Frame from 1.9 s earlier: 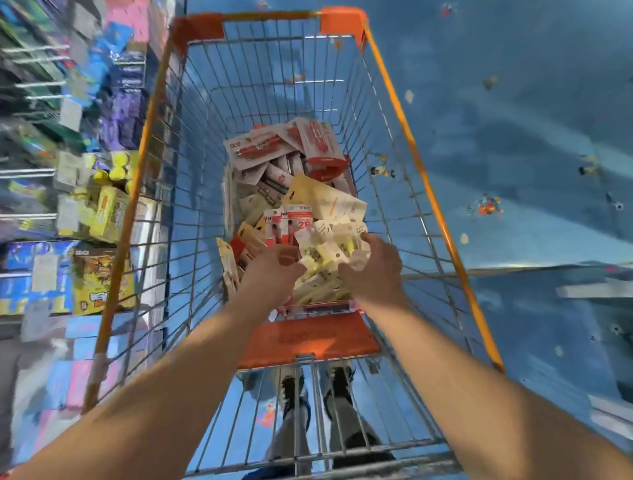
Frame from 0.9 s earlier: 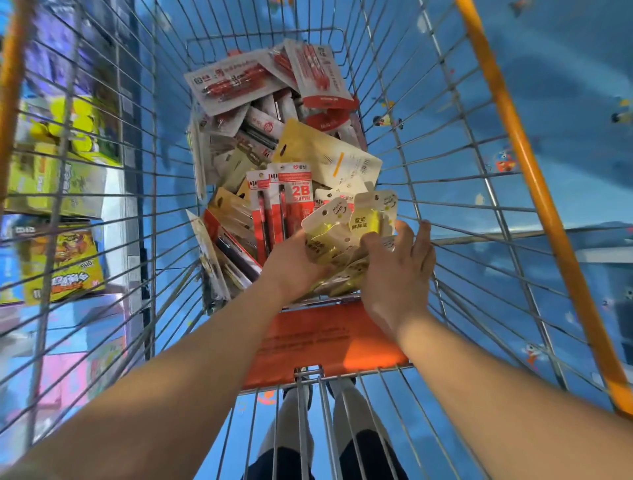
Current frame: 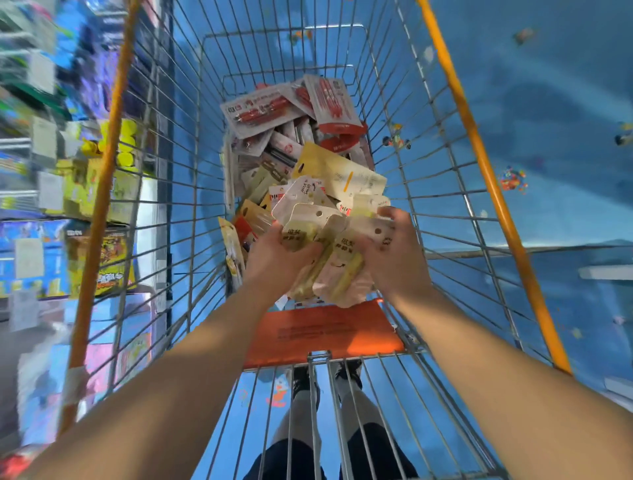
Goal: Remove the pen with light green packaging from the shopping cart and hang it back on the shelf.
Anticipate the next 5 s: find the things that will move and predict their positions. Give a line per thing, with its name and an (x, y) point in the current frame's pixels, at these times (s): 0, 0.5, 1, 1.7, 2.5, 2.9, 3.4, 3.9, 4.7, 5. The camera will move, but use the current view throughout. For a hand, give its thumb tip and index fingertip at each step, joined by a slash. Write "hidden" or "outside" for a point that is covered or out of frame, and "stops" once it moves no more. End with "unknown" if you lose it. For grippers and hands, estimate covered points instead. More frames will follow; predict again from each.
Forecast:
bunch of light green pen packs: (331, 252) (319, 267) (311, 393) outside hidden hidden hidden hidden hidden hidden
left hand: (319, 242)/(298, 232) (291, 233)/(277, 228) (277, 315)/(288, 291) (165, 430)/(101, 295) unknown
right hand: (357, 235)/(377, 209) (358, 211)/(377, 191) (327, 236)/(356, 199) unknown

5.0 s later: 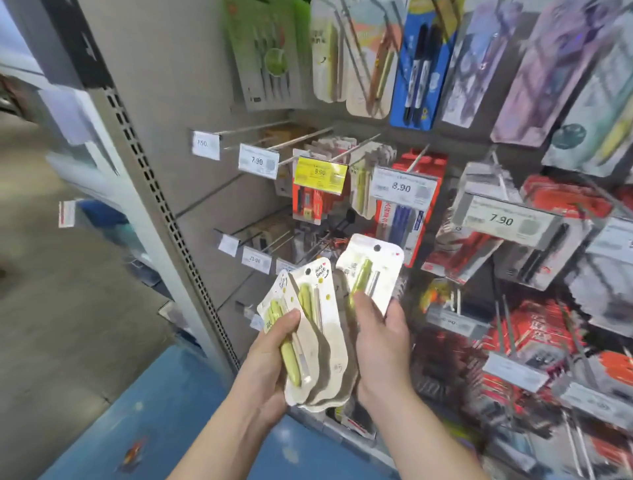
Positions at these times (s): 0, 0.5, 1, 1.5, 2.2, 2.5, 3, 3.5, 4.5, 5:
light green pen pack: (367, 280) (331, 262) (313, 239) (308, 229) (308, 211) (315, 209) (330, 190) (343, 194) (325, 165) (325, 165)
bunch of light green pen packs: (307, 338) (272, 279) (259, 257) (250, 246) (254, 245) (254, 246) (253, 246) (254, 248) (261, 264) (259, 265)
left hand: (305, 315)/(316, 311) (271, 261)/(289, 265) (258, 238)/(279, 243) (247, 230)/(277, 238) (250, 230)/(280, 237) (252, 231)/(281, 238) (250, 230)/(280, 238) (258, 229)/(280, 238) (266, 243)/(285, 248) (266, 243)/(287, 250)
right hand: (359, 292)/(361, 286) (344, 251)/(348, 243) (333, 226)/(332, 220) (326, 196)/(326, 184) (330, 185)/(326, 176) (336, 200)/(333, 173) (348, 177)/(341, 179) (359, 213)/(351, 213) (278, 219)/(283, 242) (299, 223)/(293, 232)

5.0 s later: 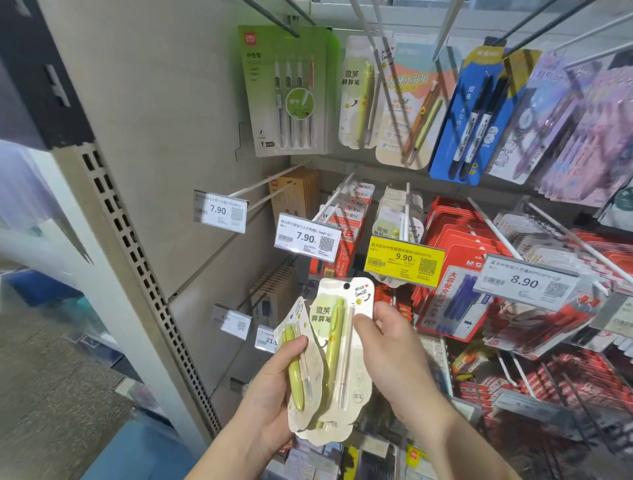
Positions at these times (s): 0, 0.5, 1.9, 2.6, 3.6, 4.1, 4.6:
light green pen pack: (341, 346) (369, 334) (383, 313) (382, 286) (395, 250) (399, 253) (403, 244)
bunch of light green pen packs: (305, 371) (308, 370) (289, 359) (285, 359) (291, 363) (302, 369) (320, 379)
left hand: (317, 343)/(333, 339) (314, 345)/(332, 343) (298, 343)/(307, 329) (284, 330)/(308, 326) (303, 346)/(310, 333) (303, 344)/(325, 342) (334, 361)/(335, 344)
right hand: (358, 312)/(351, 325) (380, 285)/(374, 282) (391, 261)/(395, 252) (394, 264)/(395, 253) (421, 240)/(415, 248) (379, 279)/(383, 272) (348, 315)/(349, 326)

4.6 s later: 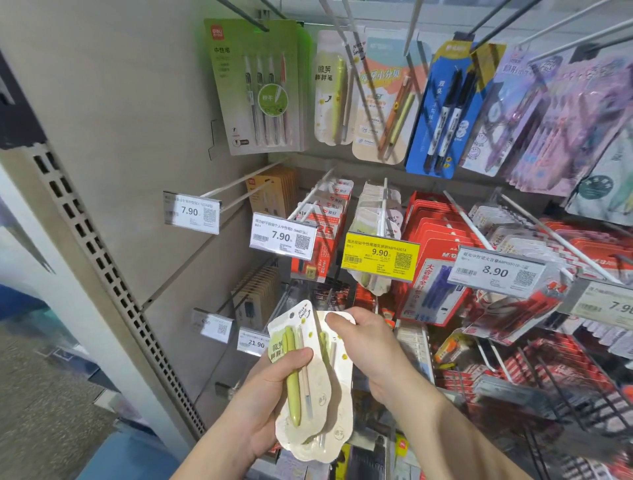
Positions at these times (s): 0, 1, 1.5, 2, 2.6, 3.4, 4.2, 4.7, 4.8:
light green pen pack: (334, 376) (375, 339) (367, 308) (360, 303) (360, 311) (367, 263) (372, 258) (378, 246) (378, 246)
bunch of light green pen packs: (302, 378) (276, 361) (272, 362) (267, 360) (263, 358) (256, 363) (264, 367) (288, 374) (297, 375)
left hand: (315, 359)/(317, 342) (287, 338)/(300, 338) (282, 340)/(295, 339) (277, 339)/(289, 335) (272, 338)/(283, 333) (265, 342)/(277, 339) (277, 349)/(288, 343) (297, 361)/(305, 351) (311, 367)/(312, 351)
right hand: (328, 312)/(330, 323) (383, 279)/(380, 271) (376, 264)/(378, 258) (372, 256)/(378, 250) (371, 260)/(376, 251) (392, 227)/(386, 230) (377, 269)/(374, 269) (363, 302)/(361, 305) (349, 308)/(343, 316)

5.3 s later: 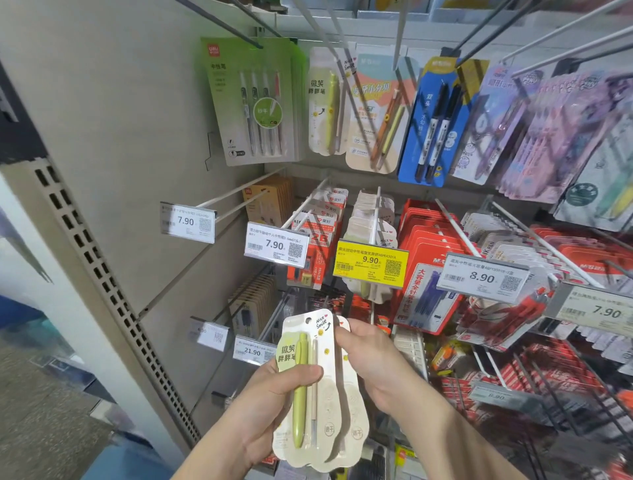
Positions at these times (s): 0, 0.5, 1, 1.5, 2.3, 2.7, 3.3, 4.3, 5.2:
light green pen pack: (348, 401) (351, 367) (367, 337) (353, 309) (354, 299) (360, 272) (364, 270) (367, 259) hidden
bunch of light green pen packs: (309, 388) (307, 378) (292, 375) (282, 375) (269, 368) (269, 368) (279, 368) (343, 372) (361, 313)
left hand: (327, 384)/(331, 363) (322, 376)/(327, 359) (304, 365)/(308, 356) (293, 364)/(297, 358) (281, 358)/(286, 350) (280, 359)/(283, 345) (281, 344)/(292, 342) (360, 364)/(357, 354) (358, 281)/(365, 272)
right hand: (330, 332)/(317, 337) (354, 307)/(347, 305) (379, 289)/(375, 277) (365, 272)/(370, 258) (367, 268)/(372, 259) (379, 252)/(373, 244) (368, 274)/(365, 268) (363, 309)/(350, 313) (363, 277)/(367, 263)

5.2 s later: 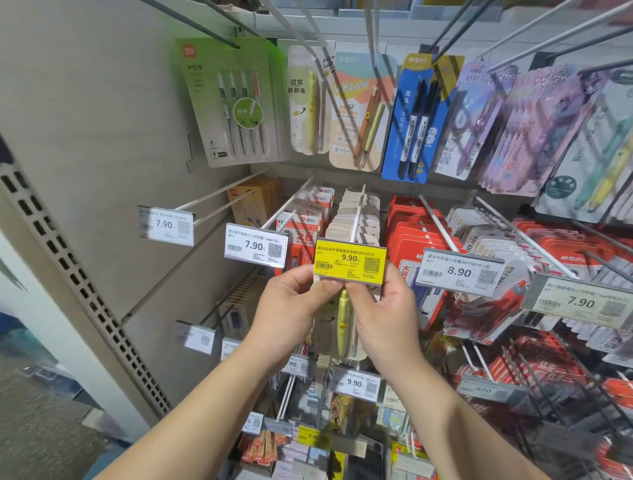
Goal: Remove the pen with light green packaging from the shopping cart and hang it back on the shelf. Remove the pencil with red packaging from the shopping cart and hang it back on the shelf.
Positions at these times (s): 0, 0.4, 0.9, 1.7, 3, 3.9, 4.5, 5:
bunch of light green pen packs: (342, 312) (345, 301) (346, 282) (347, 270) hidden hidden hidden hidden
left hand: (339, 279)/(346, 270) (340, 269)/(347, 259) (331, 273)/(345, 266) (315, 296)/(306, 294) unknown
right hand: (344, 275)/(347, 261) (341, 266)/(353, 255) (345, 268)/(350, 249) (385, 313)/(390, 300) unknown

